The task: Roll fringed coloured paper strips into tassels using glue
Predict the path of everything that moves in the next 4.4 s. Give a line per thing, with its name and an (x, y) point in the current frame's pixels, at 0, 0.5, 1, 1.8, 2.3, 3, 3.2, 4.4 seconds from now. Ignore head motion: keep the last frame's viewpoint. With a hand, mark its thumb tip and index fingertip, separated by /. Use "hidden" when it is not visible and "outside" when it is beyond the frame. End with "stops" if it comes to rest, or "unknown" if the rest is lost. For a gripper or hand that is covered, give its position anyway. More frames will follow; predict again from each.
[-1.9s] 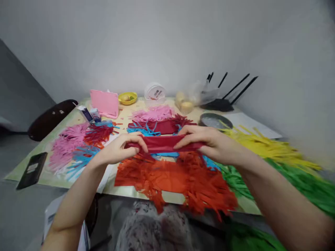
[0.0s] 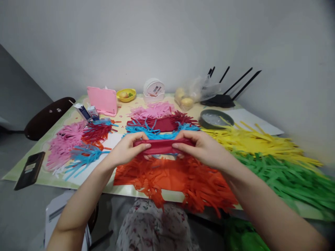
dark red fringed paper strip: (162, 146) (163, 149) (163, 148) (162, 151) (162, 150) (161, 152) (161, 152) (165, 159)
left hand: (153, 145)/(148, 147) (150, 146)/(146, 149) (145, 149)/(149, 152) (150, 152)/(149, 151) (148, 150)/(152, 150) (151, 152)/(150, 155) (150, 152)/(154, 151) (152, 158)/(159, 161)
right hand: (171, 145)/(176, 150) (174, 147)/(173, 146) (178, 150)/(176, 153) (173, 151)/(170, 150) (174, 151)/(171, 151) (171, 152)/(172, 154) (171, 153)/(168, 152) (170, 160)/(161, 158)

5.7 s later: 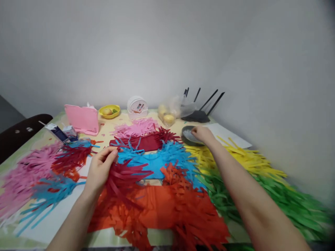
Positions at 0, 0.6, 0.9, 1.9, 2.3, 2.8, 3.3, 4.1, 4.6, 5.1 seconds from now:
dark red fringed paper strip: (121, 178) (123, 174) (124, 177) (134, 179) (130, 181) (133, 188) (140, 203) (135, 203) (127, 199) (2, 215)
left hand: (118, 150)/(119, 154) (123, 156)/(124, 157) (125, 159)/(125, 163) (141, 162)/(140, 165) (139, 162)/(139, 165) (138, 184)/(140, 185) (134, 203)/(137, 203) (131, 201)/(131, 196) (119, 193)/(121, 191) (47, 198)/(51, 195)
right hand: (189, 130)/(190, 133) (189, 141)/(190, 140) (188, 140)/(189, 138) (185, 134)/(187, 131) (190, 129)/(190, 128) (139, 188)/(140, 183) (138, 200)/(137, 198) (134, 197)/(137, 196) (141, 187)/(146, 192) (137, 193)/(137, 190)

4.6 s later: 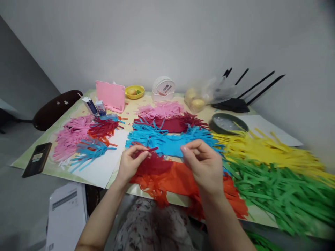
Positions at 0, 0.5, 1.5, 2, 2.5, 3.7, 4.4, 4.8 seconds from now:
dark red fringed paper strip: (152, 163) (60, 157) (87, 156) stops
pink fringed paper strip: hidden hidden (163, 108) (164, 107) (166, 107) (165, 99) (152, 100) (167, 137)
left hand: (151, 153)/(151, 153) (90, 150)/(91, 149) (162, 117)/(160, 113) (155, 112)/(157, 113) (157, 112)/(160, 109) (160, 84)/(161, 85) (151, 118)/(151, 119) (149, 137)/(156, 137)
right hand: (177, 147)/(180, 153) (168, 155)/(167, 154) (167, 113)/(167, 110) (175, 107)/(174, 105) (174, 112)/(173, 113) (158, 115)/(159, 112) (157, 123)/(157, 107) (186, 141)/(176, 139)

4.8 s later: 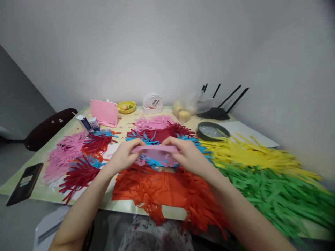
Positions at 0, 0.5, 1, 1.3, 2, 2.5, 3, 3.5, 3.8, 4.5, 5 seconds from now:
pink fringed paper strip: (154, 150) (165, 160) (164, 161) (164, 168) (161, 170) (162, 172) (161, 174) stops
left hand: (139, 151)/(145, 150) (145, 158)/(152, 159) (139, 157)/(143, 161) (149, 163)/(146, 172) (140, 181)/(156, 175) (157, 171)/(147, 174) (145, 169)/(147, 175) (150, 173)/(140, 182) (148, 172)/(149, 172) (147, 171)/(147, 175) (149, 174)/(149, 176)
right hand: (172, 153)/(163, 151) (183, 159)/(176, 161) (198, 167)/(182, 162) (171, 167)/(163, 159) (170, 164)/(177, 175) (168, 171)/(184, 175) (176, 176)/(174, 178) (177, 175)/(175, 182) (172, 173)/(169, 174) (175, 174)/(170, 177) (170, 174)/(170, 176)

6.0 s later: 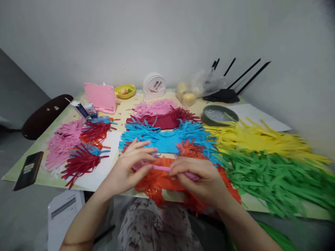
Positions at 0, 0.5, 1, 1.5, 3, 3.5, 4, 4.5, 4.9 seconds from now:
pink fringed paper strip: (160, 167) (168, 168) (166, 171) (169, 140) (153, 146) (152, 162) (147, 167) (146, 166) (149, 164)
left hand: (149, 165)/(157, 163) (155, 165)/(160, 167) (152, 158)/(160, 156) (157, 127)/(160, 127) (158, 136)/(155, 137) (158, 150)/(159, 152) (151, 152)/(153, 154) (152, 154)/(153, 157) (150, 154)/(152, 154)
right hand: (179, 171)/(170, 179) (177, 172)/(167, 167) (158, 168)/(155, 166) (168, 127)/(165, 127) (207, 114)/(204, 115) (161, 152)/(159, 155) (155, 154)/(152, 154) (154, 154)/(154, 154) (152, 152)/(153, 153)

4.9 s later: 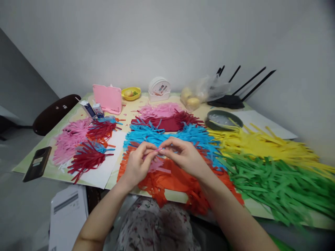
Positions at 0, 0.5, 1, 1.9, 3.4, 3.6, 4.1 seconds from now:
pink fringed paper strip: (156, 160) (157, 160) (153, 159) hidden (101, 129) stops
right hand: (159, 149)/(159, 150) (161, 150)/(160, 152) (163, 147)/(165, 152) (168, 130)/(168, 132) (168, 114)/(168, 111) stops

